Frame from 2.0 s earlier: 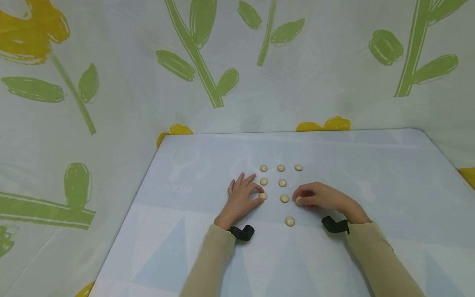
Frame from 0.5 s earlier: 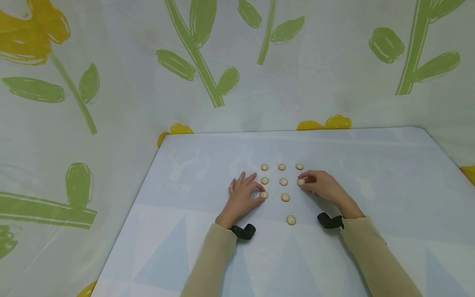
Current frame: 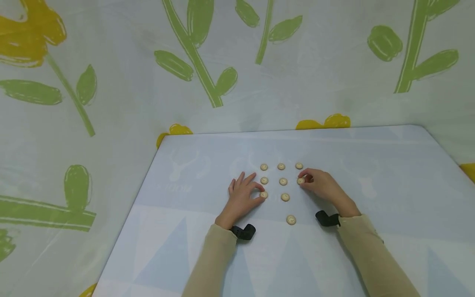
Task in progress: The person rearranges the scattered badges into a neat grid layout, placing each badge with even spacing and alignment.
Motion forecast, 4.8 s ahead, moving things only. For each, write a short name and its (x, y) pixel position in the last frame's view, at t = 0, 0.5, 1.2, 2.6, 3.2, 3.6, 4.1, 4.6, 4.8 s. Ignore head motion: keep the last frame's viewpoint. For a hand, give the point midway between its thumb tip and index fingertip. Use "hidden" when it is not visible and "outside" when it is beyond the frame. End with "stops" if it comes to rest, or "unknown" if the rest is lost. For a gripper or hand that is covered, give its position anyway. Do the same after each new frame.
right hand: (300, 182) (300, 182) (301, 182) (307, 175) (305, 177) (300, 191) (294, 206) (290, 222) (288, 224)

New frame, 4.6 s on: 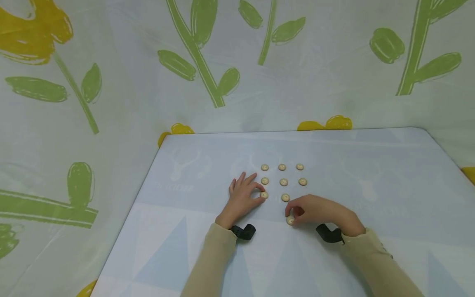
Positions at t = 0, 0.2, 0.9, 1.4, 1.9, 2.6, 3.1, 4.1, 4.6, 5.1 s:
round gold badge: (291, 220) (290, 222) (288, 221) (288, 222) (289, 221) (296, 208) (304, 199) stops
right hand: (290, 222) (289, 224) (287, 224) (288, 225) (287, 224) (294, 211) (302, 201) stops

